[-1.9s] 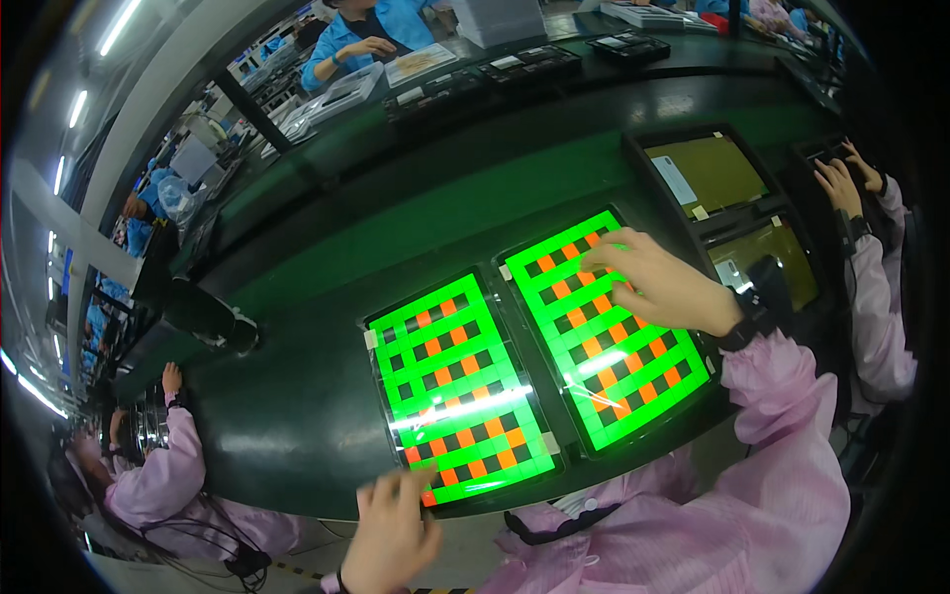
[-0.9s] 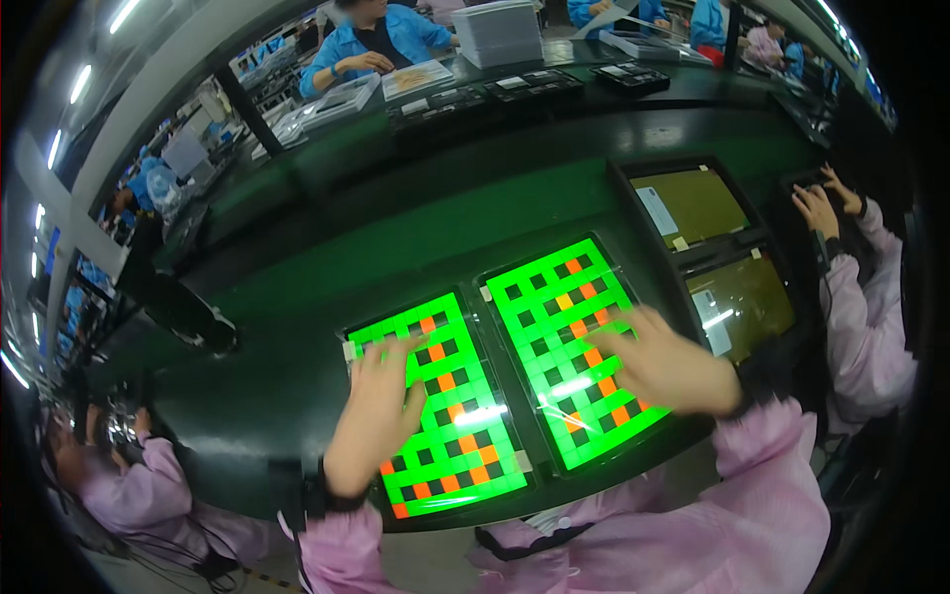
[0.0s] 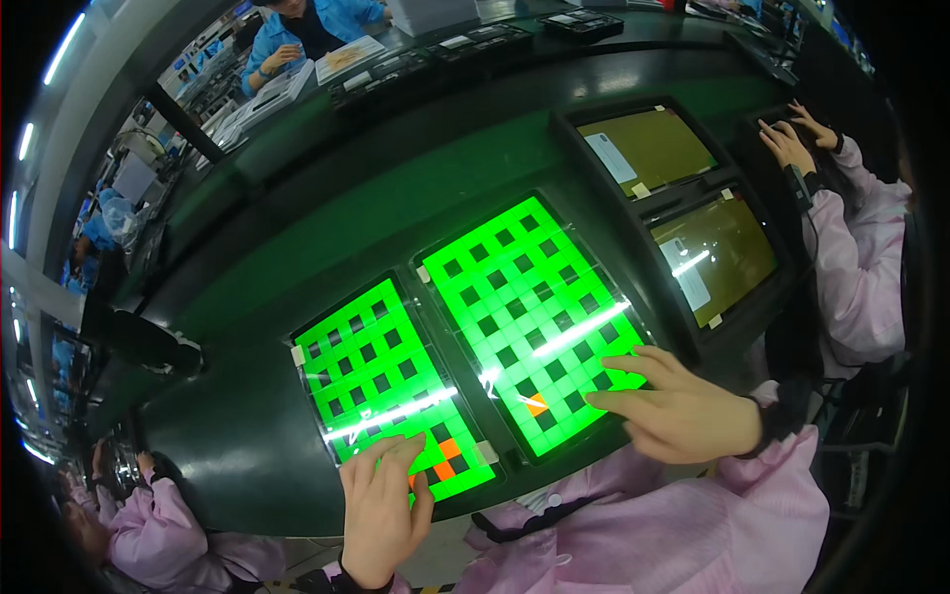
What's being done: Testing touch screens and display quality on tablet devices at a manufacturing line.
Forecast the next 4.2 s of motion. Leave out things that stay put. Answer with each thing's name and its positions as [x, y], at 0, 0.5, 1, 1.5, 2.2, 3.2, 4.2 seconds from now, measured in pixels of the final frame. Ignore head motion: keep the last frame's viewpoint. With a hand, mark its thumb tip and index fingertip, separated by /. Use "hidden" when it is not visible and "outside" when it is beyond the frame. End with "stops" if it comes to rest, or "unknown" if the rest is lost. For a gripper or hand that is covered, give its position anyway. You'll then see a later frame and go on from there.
black tray with two tablets: [457, 359] [457, 359] [457, 359] [455, 371] [275, 412] [154, 454] [154, 454]
left hand: [413, 485]/[418, 443] [459, 500]/[458, 461] [370, 514]/[349, 486] [335, 509]/[329, 479] [222, 495]/[224, 479] [368, 511]/[329, 488] [429, 522]/[422, 517]
right hand: [633, 436]/[605, 405] [640, 359]/[609, 340] [654, 308]/[635, 275] [660, 286]/[640, 261] [357, 358]/[360, 324] [604, 433]/[590, 409] [620, 422]/[617, 413]

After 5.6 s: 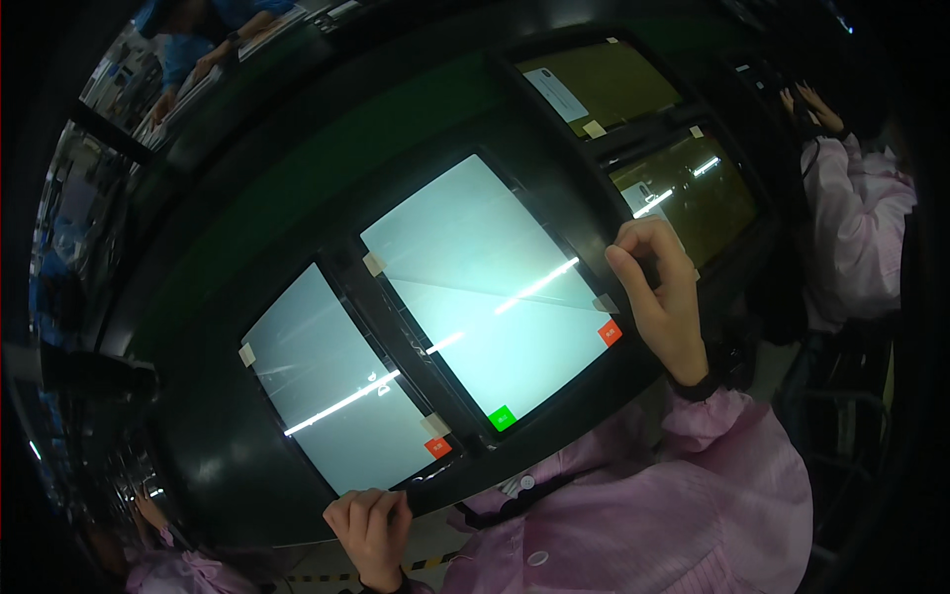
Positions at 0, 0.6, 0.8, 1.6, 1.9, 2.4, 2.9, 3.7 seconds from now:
left hand: [396, 502]/[391, 492] [391, 394]/[396, 381] [398, 388]/[411, 373] [362, 533]/[354, 513] [276, 467]/[249, 444] [282, 424]/[257, 399] [258, 413]/[232, 386] [266, 393]/[250, 361]
right hand: [609, 257]/[619, 250] [595, 328]/[602, 317] [596, 360]/[596, 345] [572, 425]/[543, 422] [534, 271]/[498, 241] [513, 265]/[477, 248] [484, 238]/[453, 215] [431, 261]/[404, 244]

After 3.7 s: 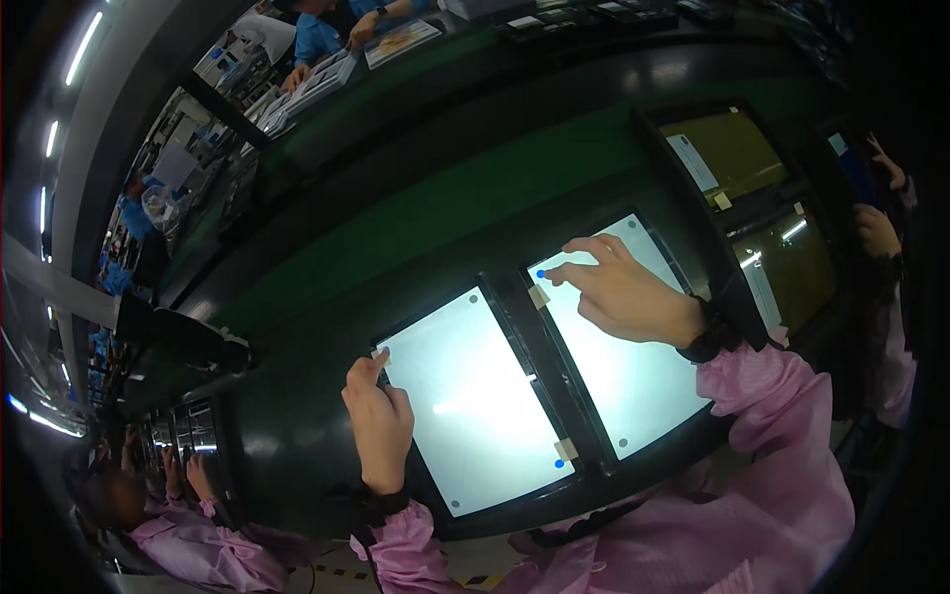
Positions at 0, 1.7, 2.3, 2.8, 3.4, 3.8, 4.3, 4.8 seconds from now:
left hand: [387, 392]/[379, 359] [441, 438]/[426, 400] [545, 507]/[541, 459] [545, 510]/[536, 463] [440, 339]/[441, 300] [450, 336]/[454, 298] [454, 463]/[459, 415] [455, 534]/[450, 491]
right hand: [586, 298]/[563, 279] [635, 333]/[601, 304] [709, 388]/[683, 352] [737, 411]/[716, 378] [660, 266]/[645, 230] [651, 259]/[640, 228] [660, 396]/[638, 354] [651, 475]/[628, 443]

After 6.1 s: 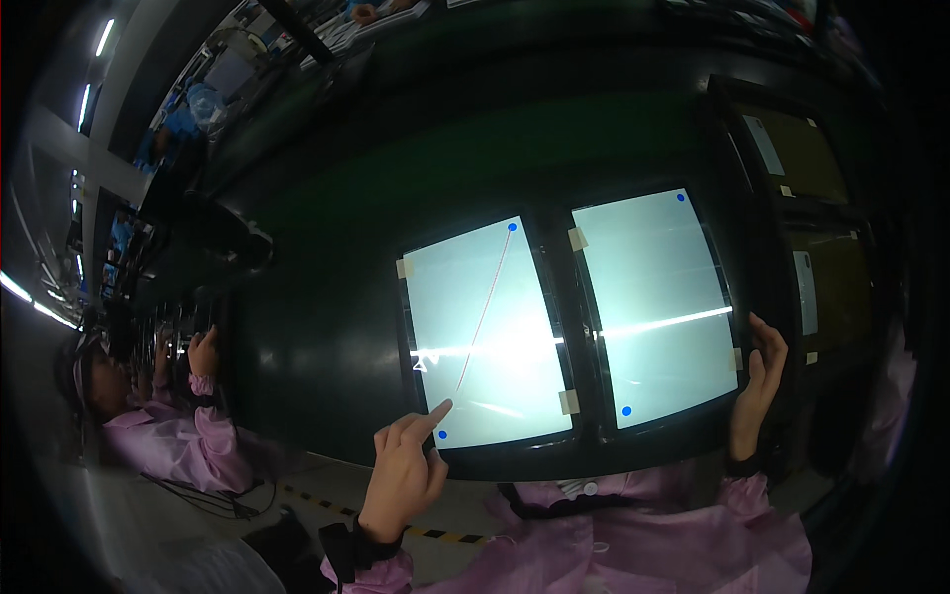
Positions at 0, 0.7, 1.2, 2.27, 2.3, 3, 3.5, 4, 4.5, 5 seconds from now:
left hand: [432, 456]/[443, 410] [391, 417]/[359, 390] [377, 432]/[353, 420] [384, 367]/[374, 340] [387, 365]/[375, 337] [409, 371]/[408, 331] [492, 278]/[501, 238] [396, 302]/[391, 262] [409, 404]/[409, 362] [436, 494]/[417, 459]
right hand: [755, 351]/[762, 321] [722, 297]/[711, 251] [697, 270]/[684, 232] [728, 328]/[735, 280] [726, 333]/[734, 285] [681, 338]/[667, 299] [600, 268]/[595, 235] [695, 244]/[691, 216] [726, 349]/[726, 311] [706, 465]/[711, 417]

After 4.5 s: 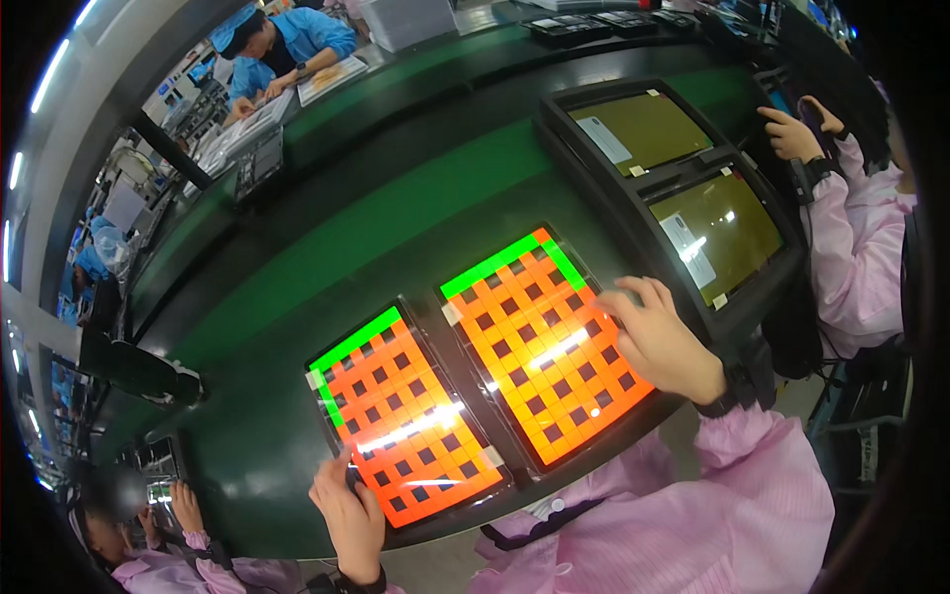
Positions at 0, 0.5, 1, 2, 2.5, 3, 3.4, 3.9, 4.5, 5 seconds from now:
left hand: [359, 493]/[343, 457] [422, 562]/[387, 537] [470, 505]/[452, 460] [454, 516]/[439, 486] [386, 408]/[378, 365] [398, 433]/[378, 387] [416, 457]/[391, 416] [439, 486]/[422, 449] [396, 532]/[386, 504] [350, 443]/[334, 403]
right hand: [620, 337]/[606, 305] [654, 440]/[635, 399] [567, 451]/[543, 419] [576, 283]/[557, 247] [506, 332]/[487, 311] [536, 351]/[508, 323] [552, 369]/[532, 331] [566, 417]/[536, 390] [631, 408]/[599, 382] [554, 309]/[526, 286]

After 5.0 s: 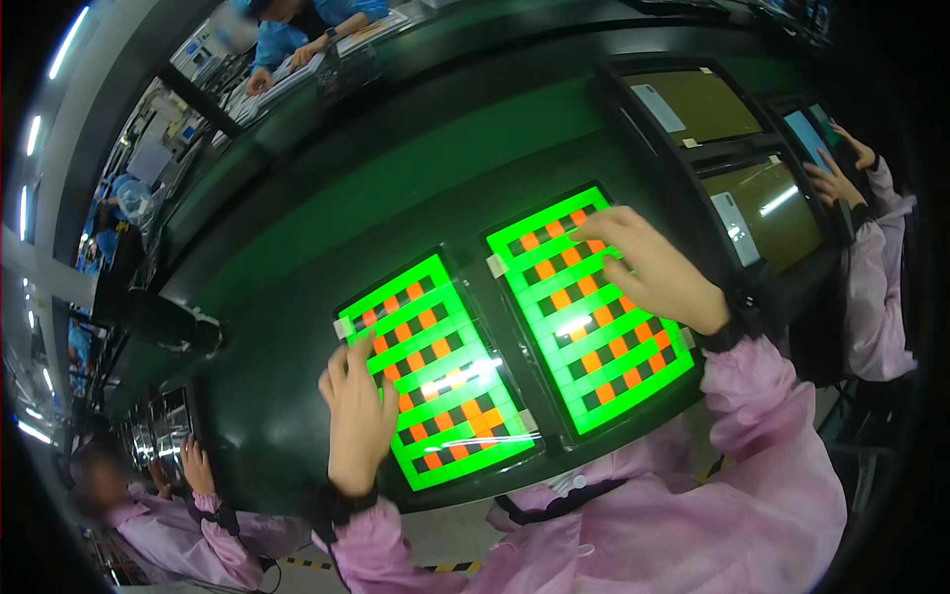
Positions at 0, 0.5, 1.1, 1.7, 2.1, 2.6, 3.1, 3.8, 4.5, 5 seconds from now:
black tray with two tablets: [512, 345] [512, 345] [512, 345] [512, 345] [512, 345] [512, 345] [512, 336] [282, 403] stops
black tray with two yellow-screen tablets: [730, 150] [730, 150] [730, 150] [730, 150] [730, 150] [730, 150] [730, 150] [730, 150] [722, 172] [634, 221]
left hand: [381, 390]/[370, 346] [390, 389]/[384, 340] [429, 449]/[432, 395] [459, 516]/[464, 459] [400, 444]/[387, 402] [466, 486]/[472, 441] [467, 500]/[433, 484] [594, 428]/[579, 395] [749, 379]/[751, 341] [511, 436]/[540, 382]
right hand: [609, 267]/[583, 239] [631, 401]/[604, 368] [611, 301]/[589, 266] [617, 263]/[593, 223] [682, 409]/[664, 361] [686, 337]/[682, 286] [677, 320]/[656, 271] [767, 228]/[768, 197] [828, 256]/[829, 247] [773, 291]/[737, 276]

